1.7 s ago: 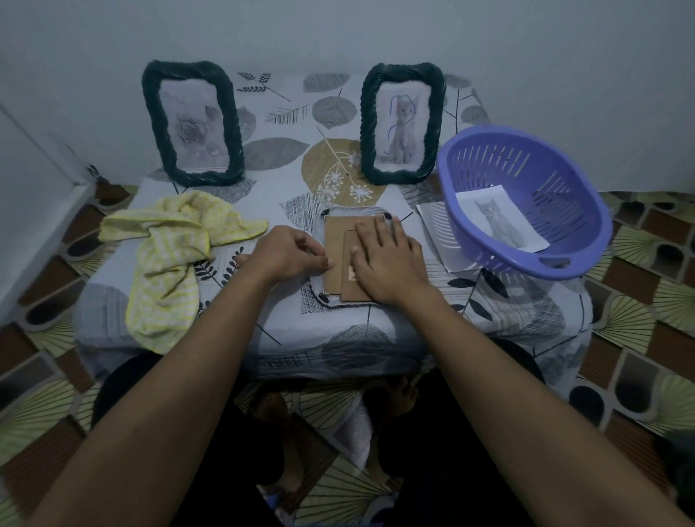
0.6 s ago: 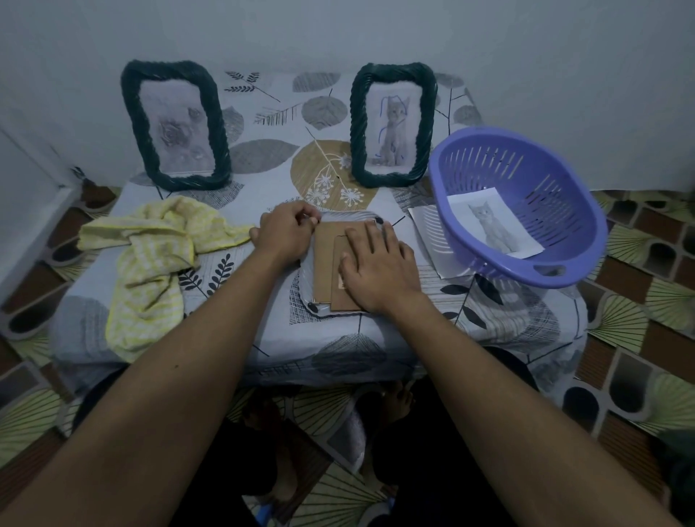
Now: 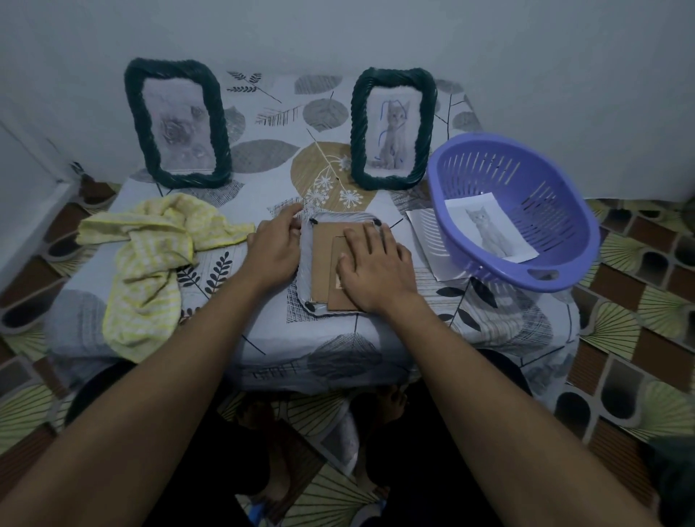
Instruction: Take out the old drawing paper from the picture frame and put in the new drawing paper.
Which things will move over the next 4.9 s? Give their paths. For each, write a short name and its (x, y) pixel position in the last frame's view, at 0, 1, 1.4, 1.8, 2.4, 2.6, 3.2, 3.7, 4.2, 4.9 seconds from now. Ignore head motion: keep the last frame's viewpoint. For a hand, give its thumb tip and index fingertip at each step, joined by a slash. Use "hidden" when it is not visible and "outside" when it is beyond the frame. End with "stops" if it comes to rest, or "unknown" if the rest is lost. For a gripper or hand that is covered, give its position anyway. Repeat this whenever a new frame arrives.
left hand: (294, 226)/(302, 205) (336, 272)/(298, 228) (337, 272)/(299, 228) (338, 273)/(298, 227) (337, 272)/(299, 227) (338, 273)/(300, 229) (322, 302)/(327, 280) (325, 297)/(323, 291) (321, 287)/(320, 289) (333, 270)/(296, 232)
right hand: (344, 252)/(349, 225) (376, 226)/(380, 217) (374, 228)/(375, 222) (373, 229)/(376, 222) (364, 244)/(369, 219) (359, 251)/(360, 228) (354, 258)/(356, 236) stops

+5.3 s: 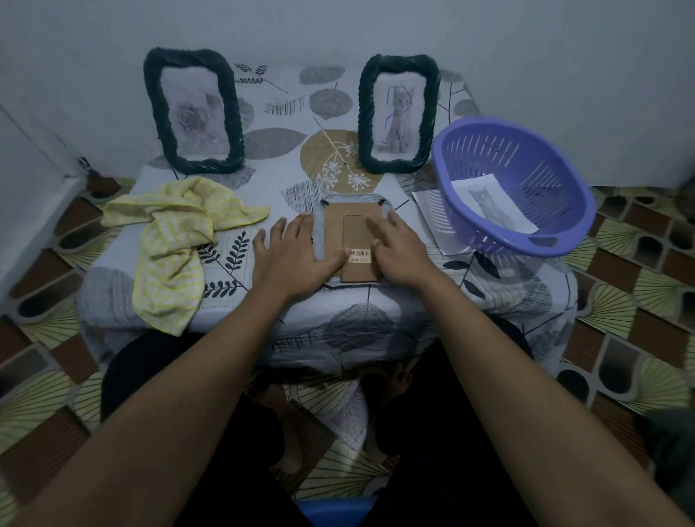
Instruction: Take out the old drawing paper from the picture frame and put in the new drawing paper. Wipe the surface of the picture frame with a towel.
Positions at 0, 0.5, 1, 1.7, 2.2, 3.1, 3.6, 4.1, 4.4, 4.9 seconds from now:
gray picture frame with leaf drawing: (354, 240) (355, 239) (355, 240) (355, 239) (355, 240) (350, 240) (312, 223) (328, 213) (347, 211) (335, 224)
left hand: (346, 247)/(309, 213) (347, 247)/(309, 213) (345, 247)/(307, 213) (346, 247)/(308, 214) (347, 247)/(308, 214) (338, 243)/(312, 235) (273, 213)/(281, 199) (324, 181)/(327, 182) (332, 216)/(340, 204) (244, 234)/(237, 213)
right hand: (375, 241)/(370, 215) (388, 268)/(394, 256) (391, 269)/(398, 270) (397, 269)/(388, 266) (390, 268)/(382, 267) (367, 247)/(359, 229) (315, 236)/(317, 214) (353, 172)/(345, 173) (359, 174)/(350, 176) (350, 202)/(343, 187)

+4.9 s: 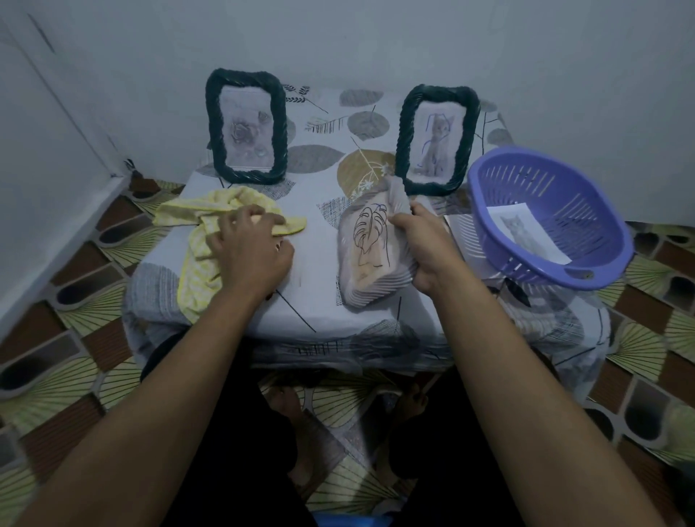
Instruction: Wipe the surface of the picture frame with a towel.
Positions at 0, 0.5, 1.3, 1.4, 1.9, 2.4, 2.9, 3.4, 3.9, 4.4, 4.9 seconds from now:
gray picture frame with leaf drawing: (374, 241) (340, 240) (347, 232) (362, 230) (364, 228) (358, 219) (347, 202) (351, 207) (336, 235) (348, 222) (355, 214)
yellow checked towel: (213, 234) (229, 220) (285, 214) (292, 220) (296, 223) (316, 236) (280, 253) (286, 262) (309, 223) (314, 290) (319, 284)
left hand: (286, 243)/(280, 223) (239, 224)/(235, 211) (350, 236)/(345, 192) (358, 261)/(363, 216) (366, 265)/(365, 216) (342, 232)/(322, 209) (358, 247)/(342, 194) (356, 262)/(352, 214) (303, 180)/(281, 163) (306, 218)/(306, 236) (313, 213)/(310, 229)
right hand: (389, 222)/(384, 206) (360, 221)/(356, 209) (364, 210)/(366, 197) (375, 210)/(371, 193) (379, 208)/(368, 192) (395, 204)/(381, 190) (369, 207)/(368, 197) (379, 209)/(360, 201) (377, 216)/(358, 208) (389, 201)/(372, 201) (397, 199)/(379, 187)

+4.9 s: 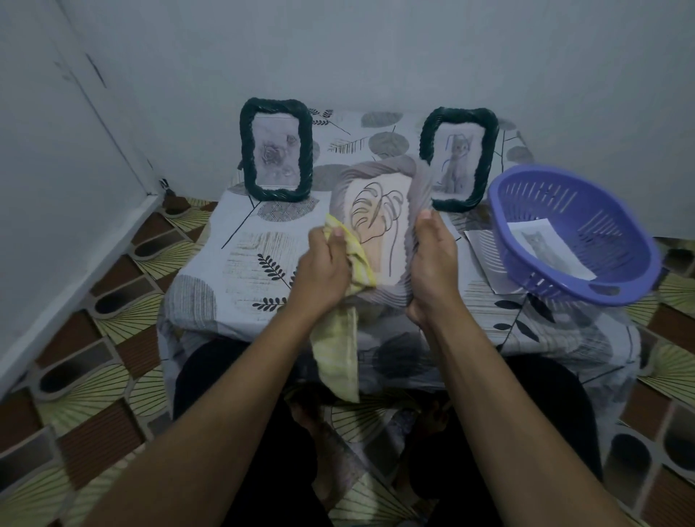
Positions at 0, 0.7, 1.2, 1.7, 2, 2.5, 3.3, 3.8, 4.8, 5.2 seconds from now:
gray picture frame with leaf drawing: (378, 229) (356, 244) (362, 242) (385, 223) (371, 258) (387, 249) (365, 249) (382, 225) (359, 245) (373, 263)
yellow checked towel: (342, 296) (327, 258) (335, 267) (348, 260) (339, 252) (352, 295) (306, 270) (342, 236) (307, 220) (281, 230)
left hand: (339, 229)/(335, 244) (315, 205)/(315, 219) (321, 203)/(292, 185) (384, 253)/(381, 214) (366, 241)/(356, 197) (392, 313)/(403, 274) (292, 199)/(304, 225) (369, 245)/(336, 204) (315, 194)/(280, 169) (374, 225)/(378, 182)
right hand: (418, 215)/(401, 204) (392, 227)/(373, 219) (397, 222)/(375, 218) (416, 223)/(396, 216) (394, 233)/(376, 234) (417, 238)/(398, 234) (439, 210)/(398, 218) (440, 198)/(405, 205) (423, 206)/(383, 217) (388, 220)/(364, 218)

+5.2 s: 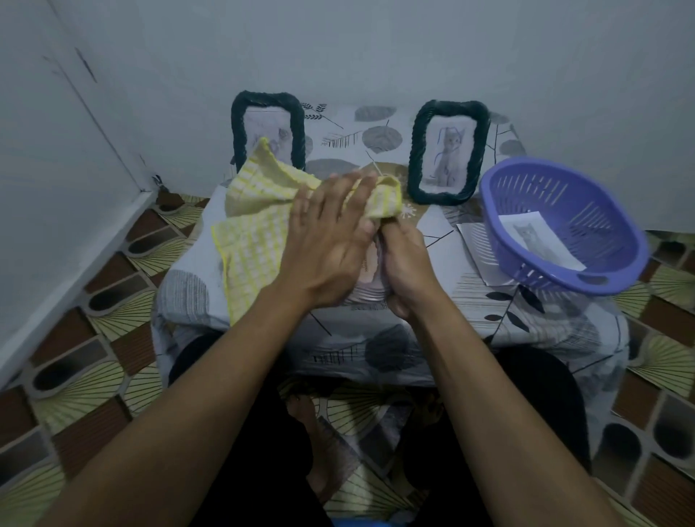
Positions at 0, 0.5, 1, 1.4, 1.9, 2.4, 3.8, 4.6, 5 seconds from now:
gray picture frame with leaf drawing: (364, 255) (353, 247) (347, 238) (411, 198) (396, 215) (397, 217) (372, 222) (366, 210) (391, 205)
yellow checked towel: (271, 223) (264, 248) (253, 257) (321, 234) (309, 223) (320, 220) (294, 241) (328, 240) (345, 234)
left hand: (364, 217)/(368, 174) (339, 194)/(344, 177) (310, 185)/(306, 178) (383, 265)/(385, 219) (379, 235)/(371, 184) (369, 224)/(358, 192) (335, 185)/(318, 159) (316, 197)/(304, 177) (354, 227)/(316, 196)
right hand: (379, 212)/(354, 210) (376, 204)/(346, 210) (403, 191)/(380, 224) (420, 194)/(386, 205) (423, 188)/(387, 200) (431, 190)/(394, 196) (425, 173)/(385, 204) (422, 208)/(386, 203) (432, 194)/(391, 194)

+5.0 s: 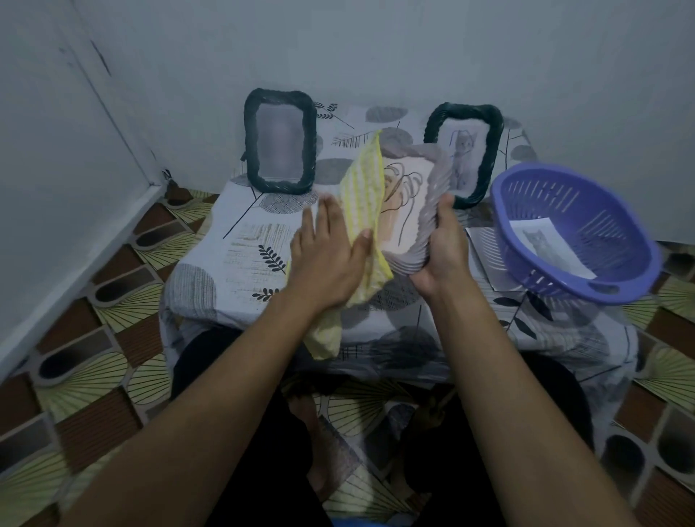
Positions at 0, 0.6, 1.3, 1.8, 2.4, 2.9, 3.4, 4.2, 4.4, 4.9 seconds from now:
gray picture frame with leaf drawing: (402, 206) (372, 223) (380, 229) (389, 225) (416, 218) (386, 227) (362, 287) (398, 221) (404, 212) (403, 220)
yellow checked towel: (354, 234) (334, 226) (326, 235) (343, 246) (353, 239) (344, 245) (331, 238) (333, 280) (326, 281) (296, 247)
left hand: (364, 227)/(327, 195) (394, 200)/(379, 165) (365, 212)/(354, 165) (373, 222)/(368, 181) (387, 259)/(388, 211) (358, 206)/(334, 175) (384, 193)/(383, 159) (354, 237)/(345, 218) (337, 217)/(334, 234) (290, 195)/(291, 184)
right hand: (443, 197)/(402, 195) (408, 207)/(373, 204) (402, 211)/(371, 232) (407, 220)/(383, 246) (434, 206)/(407, 205) (424, 208)/(395, 215) (394, 220)/(364, 228) (440, 213)/(414, 211) (448, 207)/(424, 204) (457, 215)/(429, 209)

